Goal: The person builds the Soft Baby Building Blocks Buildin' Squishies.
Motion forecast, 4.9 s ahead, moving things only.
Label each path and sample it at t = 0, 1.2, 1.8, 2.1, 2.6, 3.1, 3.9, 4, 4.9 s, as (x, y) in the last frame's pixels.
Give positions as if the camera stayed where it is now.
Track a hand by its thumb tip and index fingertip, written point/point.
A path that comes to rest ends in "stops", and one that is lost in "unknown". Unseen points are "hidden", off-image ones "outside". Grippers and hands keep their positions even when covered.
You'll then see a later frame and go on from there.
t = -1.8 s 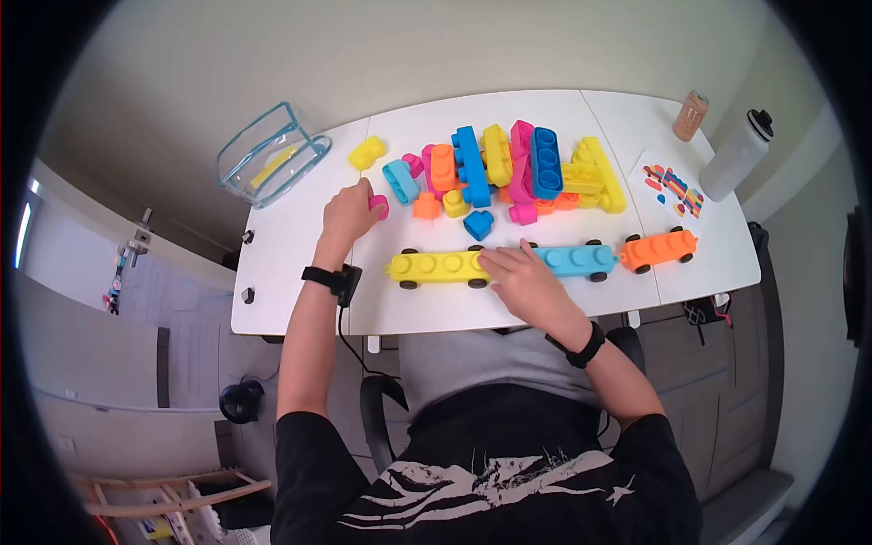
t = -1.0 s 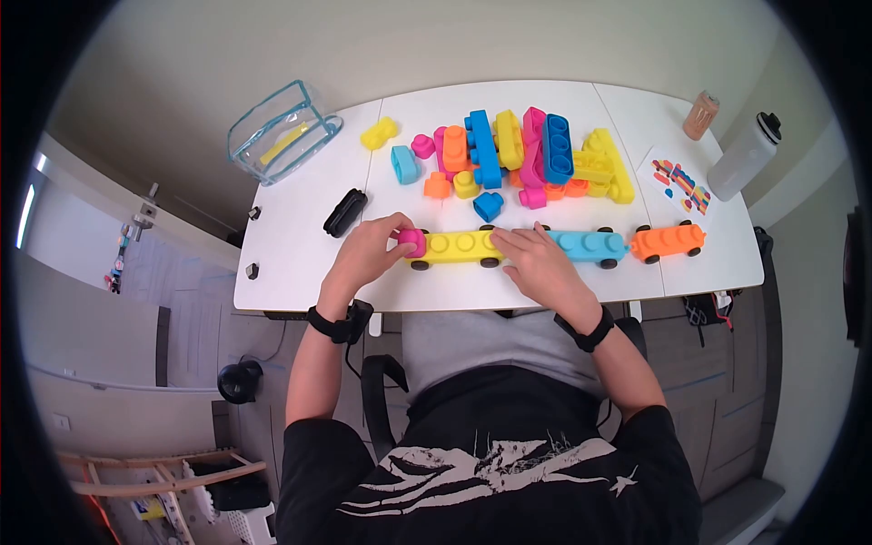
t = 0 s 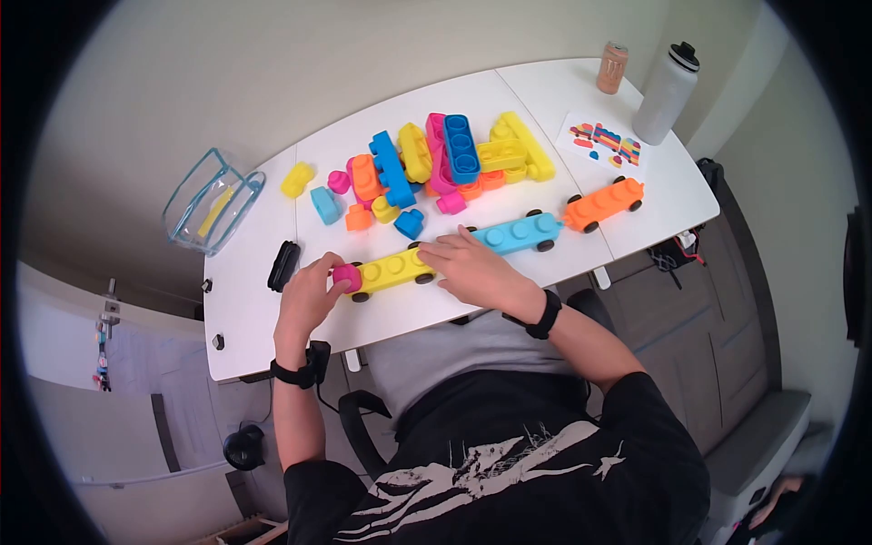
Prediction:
long pink block: (352, 173) (350, 171) (352, 183) (339, 185) (370, 242) (384, 258) stops
left hand: (348, 280)/(339, 264) (354, 194)/(353, 180) (357, 202)/(350, 191) (334, 195)/(328, 183) (345, 272)/(350, 247) (356, 287)/(362, 263) (354, 278)/(361, 257) stops
right hand: (445, 277)/(423, 250) (476, 249)/(465, 216) (473, 263)/(460, 227) (475, 262)/(462, 226) (452, 244)/(435, 197) (425, 251)/(410, 222) (417, 257)/(414, 235) stops

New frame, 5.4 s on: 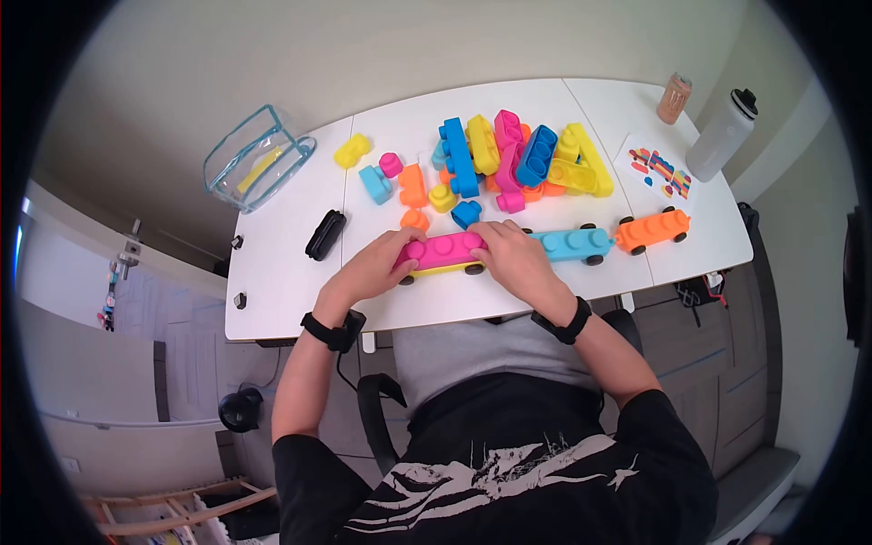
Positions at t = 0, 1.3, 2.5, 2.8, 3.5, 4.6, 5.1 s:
small yellow one-stud block: (443, 198) (421, 244) (422, 251) stops
light blue two-stud block: (375, 184) (375, 184) (378, 182) (377, 183) (473, 238) (460, 246) (478, 247)
left hand: (413, 262)/(418, 238) (407, 244)/(416, 223) (380, 196)/(377, 158) (377, 202)/(372, 160) (479, 267)/(465, 189) (390, 216)/(394, 200) (406, 219)/(406, 201)
right hand: (475, 248)/(474, 228) (485, 252)/(484, 232) (482, 253)/(484, 232) (480, 259)/(485, 235) (471, 248)/(476, 206) (479, 251)/(468, 231) (480, 253)/(468, 234)

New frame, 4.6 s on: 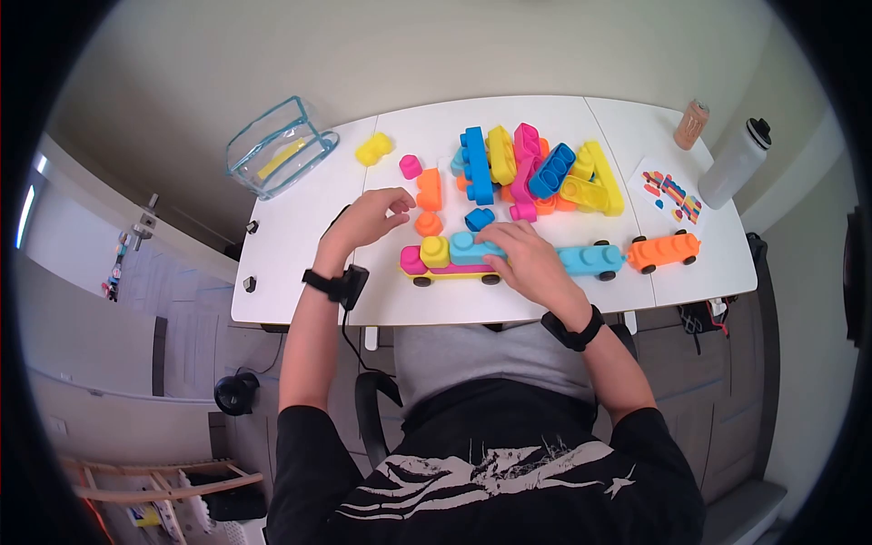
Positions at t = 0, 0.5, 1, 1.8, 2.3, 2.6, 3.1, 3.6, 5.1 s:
small orange one-stud block: (428, 223) (427, 217) (460, 235) stops
small orange one-stud block: (462, 199) (462, 199) (462, 199) (462, 182) (454, 178) (456, 177) (499, 236) (493, 239) (476, 239)
light blue wheeled train base: (582, 260) (582, 260) (582, 260) (582, 260) (582, 260) (582, 260) (582, 260) (582, 260) (557, 261)
left hand: (407, 216)/(412, 201) (421, 220)/(423, 203) (456, 238)/(444, 216) (451, 186)/(446, 172) (444, 177)/(439, 163) (440, 178)/(434, 163) (484, 242)/(484, 218) (481, 248)/(484, 216) (456, 260)/(469, 220)
right hand: (489, 257)/(481, 236) (490, 259)/(481, 240) (486, 258)/(492, 227) (498, 266)/(496, 219) (498, 270)/(496, 221) (502, 265)/(499, 218) (498, 259)/(502, 207) (497, 259)/(501, 210) (546, 273)/(533, 242)

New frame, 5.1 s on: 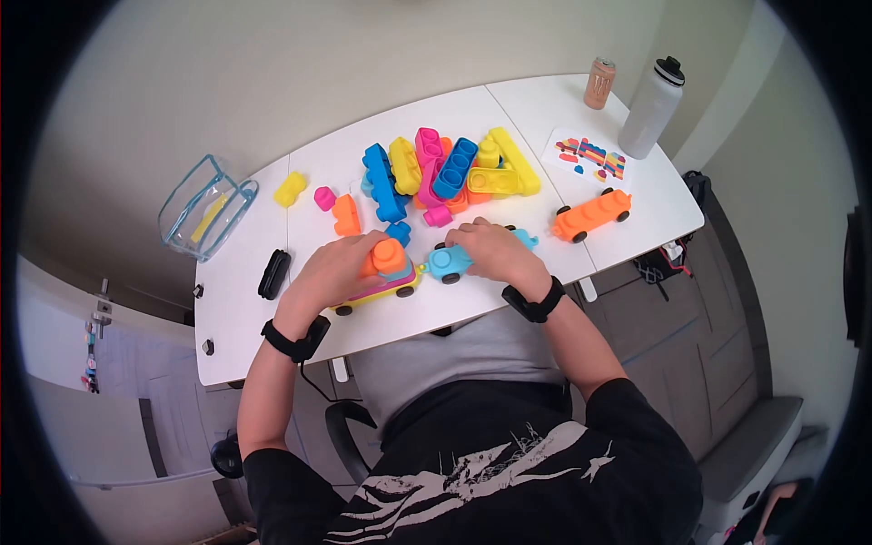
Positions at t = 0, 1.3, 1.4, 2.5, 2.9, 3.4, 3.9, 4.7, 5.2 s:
long pink block: (381, 286) (309, 308) stops
light blue two-stud block: (396, 272) (315, 298) stops
small orange one-stud block: (388, 256) (318, 278) stops
yellow wheeled train base: (376, 296) (302, 318) stops
light blue wheeled train base: (480, 255) (415, 282) stops
long orange four-stud block: (469, 199) (469, 199) (469, 199) (448, 189) (437, 182) (404, 233) (409, 257) (426, 259) (423, 265)
left hand: (377, 280)/(380, 238) (321, 299)/(315, 250) (320, 298)/(313, 253) (328, 302)/(320, 256) (326, 297)/(318, 251) (366, 291)/(355, 251) (372, 285)/(374, 247) (396, 282)/(395, 247) (400, 293)/(393, 249)
right hand: (473, 269)/(451, 243) (491, 206)/(492, 188) (476, 217)/(475, 199) (457, 178)/(459, 167) (466, 186)/(472, 178) (484, 217)/(468, 220) (473, 234)/(463, 228) (472, 256)/(461, 231) (469, 264)/(460, 243)

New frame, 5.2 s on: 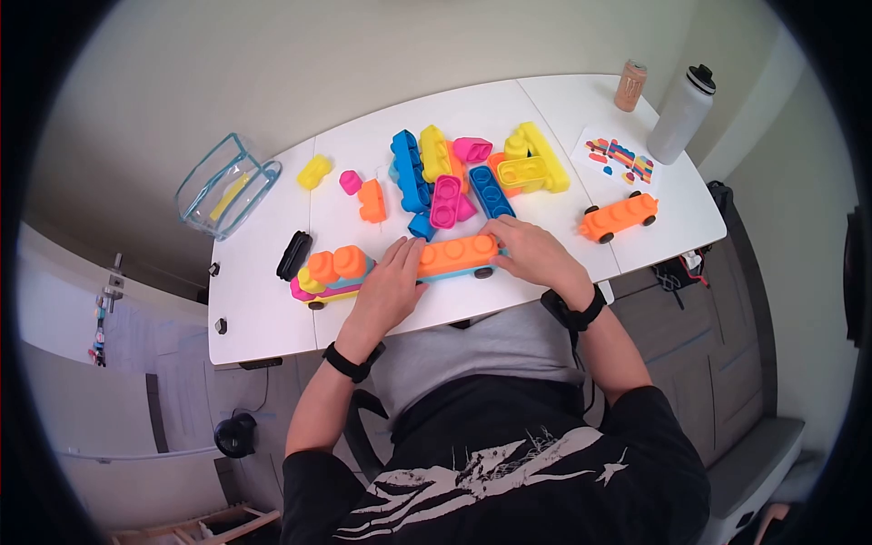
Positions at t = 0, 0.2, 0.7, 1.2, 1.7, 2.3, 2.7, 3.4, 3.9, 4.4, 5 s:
small dark blue one-stud block: (422, 228) (422, 228) (424, 225) (403, 230) (398, 228) (403, 251) (398, 252) stops
left hand: (424, 282)/(420, 237) (418, 272)/(413, 239) (406, 241)/(431, 228) (402, 245)/(412, 237) (406, 251)/(398, 245) (406, 264)/(403, 232) (402, 265)/(394, 237) (403, 267)/(389, 229) (419, 263)/(411, 223) (409, 259)/(402, 227) (400, 264)/(391, 232)
right hand: (495, 257)/(488, 235) (492, 261)/(483, 237) (493, 260)/(483, 234) (492, 261)/(485, 236) (492, 261)/(481, 232) (494, 260)/(482, 231) (492, 258)/(482, 229) (494, 255)/(486, 229) (540, 195)/(545, 172) (532, 186)/(531, 166) (545, 186)/(552, 153)

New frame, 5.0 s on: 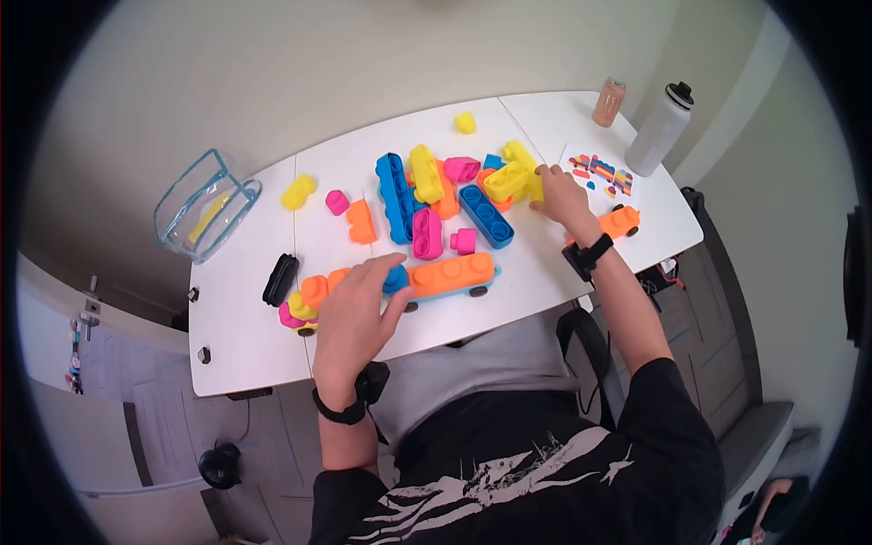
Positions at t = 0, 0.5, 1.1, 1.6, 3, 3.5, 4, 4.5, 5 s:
yellow three-stud block: (425, 173) (425, 173) (422, 172) (434, 186) (456, 260) (432, 265) stops
pink two-stud block: (426, 233) (426, 233) (426, 233) (426, 233) (426, 233) (426, 238) (425, 230) (423, 259) (400, 259)
left hand: (408, 286)/(397, 254) (398, 286)/(385, 257) (403, 291)/(392, 259) (400, 276)/(389, 232) (424, 274)/(426, 249) (393, 280)/(393, 252) (387, 279)/(384, 252) (393, 273)/(400, 233) (386, 278)/(373, 239)
right hand: (534, 203)/(539, 171) (535, 195)/(535, 162) (438, 192)/(431, 168) (456, 183)/(447, 160) (490, 255)/(477, 230) (440, 233)/(418, 227) (443, 225)/(440, 221) (417, 238)/(419, 238) (422, 266)/(411, 239)

